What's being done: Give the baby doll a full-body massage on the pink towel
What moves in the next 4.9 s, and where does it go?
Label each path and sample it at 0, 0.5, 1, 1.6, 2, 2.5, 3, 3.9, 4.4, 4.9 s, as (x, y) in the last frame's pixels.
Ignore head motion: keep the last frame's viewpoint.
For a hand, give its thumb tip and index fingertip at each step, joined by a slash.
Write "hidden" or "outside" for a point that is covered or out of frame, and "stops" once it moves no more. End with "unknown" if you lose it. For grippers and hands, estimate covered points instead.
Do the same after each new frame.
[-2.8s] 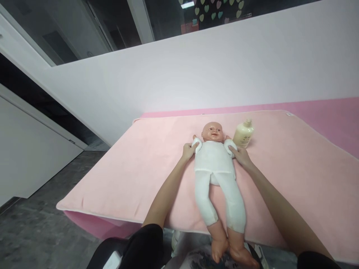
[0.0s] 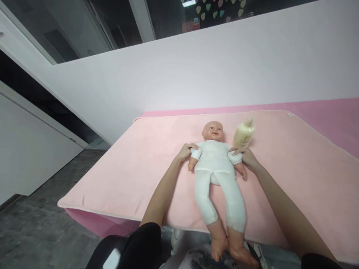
left hand: (196, 152)/(197, 151) (200, 150)/(199, 149) (199, 144)/(197, 149) (200, 153)/(199, 150) (194, 154)/(198, 151) (198, 151)/(198, 148) (200, 144)/(198, 148) (202, 148)/(199, 147) unknown
right hand: (234, 155)/(233, 156) (235, 153)/(229, 149) (231, 149)/(230, 151) (231, 152)/(231, 154) (232, 156)/(230, 153) (232, 153)/(230, 151) (231, 147)/(229, 149) (229, 149)/(229, 150) (233, 156)/(231, 153) (231, 152)/(231, 150)

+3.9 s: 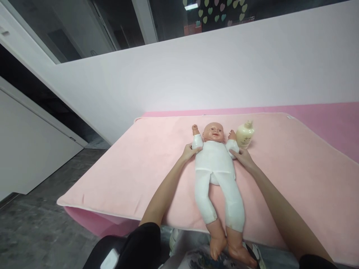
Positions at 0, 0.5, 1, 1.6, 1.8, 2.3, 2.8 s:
right hand: (229, 150)/(230, 151) (233, 157)/(231, 154) (232, 153)/(231, 151) (226, 146)/(228, 150) (225, 146)/(227, 149) (229, 154)/(231, 152) (242, 155)/(243, 146)

